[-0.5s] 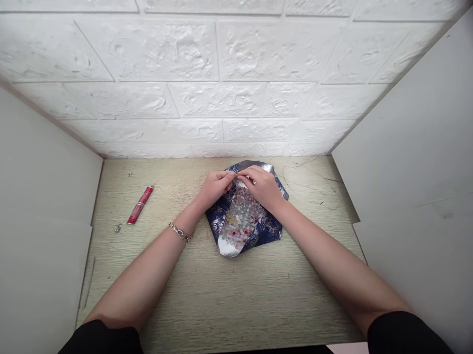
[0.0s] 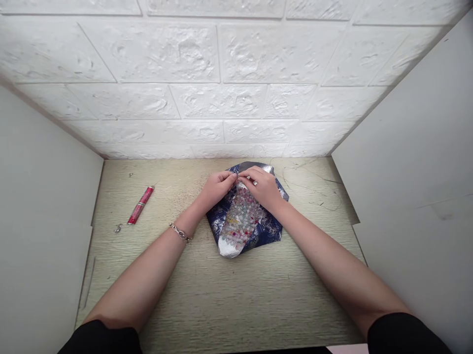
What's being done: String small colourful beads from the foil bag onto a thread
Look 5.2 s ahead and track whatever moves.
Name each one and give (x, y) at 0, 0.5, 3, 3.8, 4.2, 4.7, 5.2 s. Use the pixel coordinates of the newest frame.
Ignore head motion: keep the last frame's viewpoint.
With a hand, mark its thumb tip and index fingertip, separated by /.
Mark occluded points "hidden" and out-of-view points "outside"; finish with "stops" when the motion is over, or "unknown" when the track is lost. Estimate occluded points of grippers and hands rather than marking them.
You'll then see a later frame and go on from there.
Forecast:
right hand: (241, 178)/(238, 179) (239, 181)/(242, 183) (353, 116)/(313, 119) (247, 187)/(243, 189) (247, 188)/(241, 191) (252, 192)/(246, 194) (251, 186)/(244, 188)

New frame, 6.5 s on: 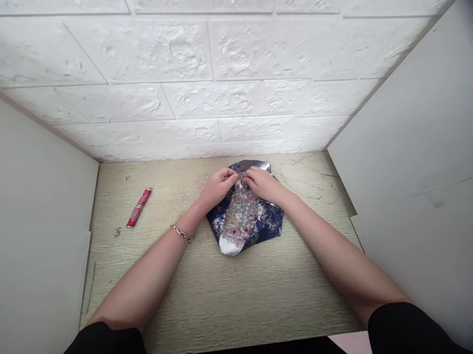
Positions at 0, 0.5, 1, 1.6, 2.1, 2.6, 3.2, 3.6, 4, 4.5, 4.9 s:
thin thread with small beads: (237, 175) (234, 174) (236, 175) (236, 175) (238, 176) (241, 177) (240, 179) (241, 180) stops
left hand: (239, 176)/(237, 180) (235, 173)/(234, 179) (237, 175)/(234, 180) (237, 175)/(235, 180) (238, 176)/(237, 182) (241, 180)/(242, 184) (241, 181)/(241, 184) (242, 182)/(241, 186) (244, 182)/(244, 184) (244, 186)/(244, 187) (244, 185)/(241, 189)
right hand: (244, 179)/(244, 182) (244, 178)/(242, 182) (249, 181)/(244, 179) (245, 181)/(242, 184) (242, 183)/(239, 185) (249, 173)/(248, 178) (250, 167)/(249, 170) (251, 166)/(250, 170) (249, 171)/(248, 173) (249, 175)/(248, 177) (249, 176)/(248, 177)

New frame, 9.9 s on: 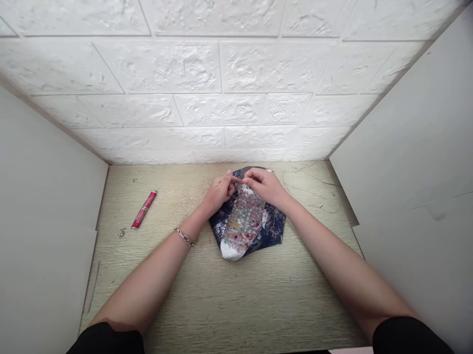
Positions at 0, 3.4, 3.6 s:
left hand: (232, 171)/(242, 184) (247, 185)/(249, 190) (248, 186)/(250, 188)
right hand: (244, 180)/(247, 185) (283, 157)/(277, 160) (271, 183)/(267, 187)

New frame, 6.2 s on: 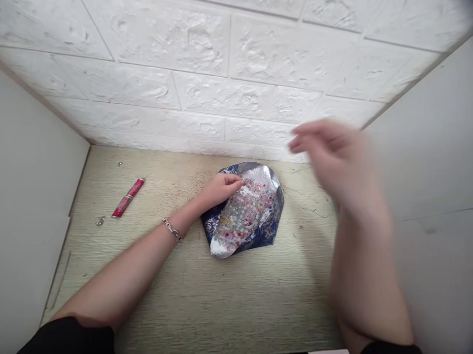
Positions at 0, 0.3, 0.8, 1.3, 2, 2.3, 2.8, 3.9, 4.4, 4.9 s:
right hand: (287, 151)/(273, 147) (267, 194)/(259, 196) (279, 198)/(271, 198) (269, 198)/(261, 199) (269, 196)/(253, 197) (273, 197)/(260, 196) (274, 197)/(268, 200) (262, 198)/(258, 201) (261, 196)/(259, 200) (247, 175)/(245, 175)

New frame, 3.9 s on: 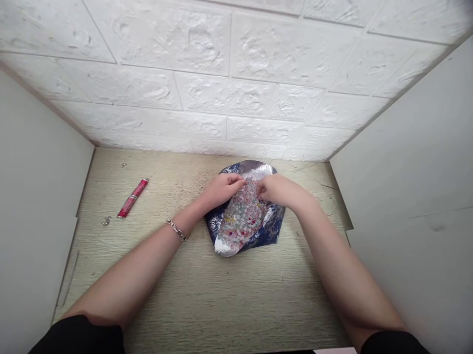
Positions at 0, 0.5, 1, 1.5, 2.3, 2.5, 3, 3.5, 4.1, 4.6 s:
thin thread with small beads: (246, 181) (245, 181) (242, 176) (243, 176) (241, 175) (235, 173) (243, 176) stops
left hand: (246, 181)/(245, 189) (246, 181)/(244, 189) (242, 177)/(243, 182) (242, 177)/(244, 182) (240, 176)/(241, 180) (235, 172)/(232, 184) (244, 178)/(246, 180) (243, 180)/(242, 185) (244, 180)/(243, 186) (246, 180)/(246, 182)
right hand: (265, 197)/(260, 200) (263, 195)/(261, 199) (250, 174)/(248, 174) (253, 173)/(253, 171) (251, 175)/(250, 174) (251, 174)/(250, 173) (251, 176)/(250, 175) (249, 177)/(248, 175) (246, 178)/(245, 177) (245, 178)/(245, 179)

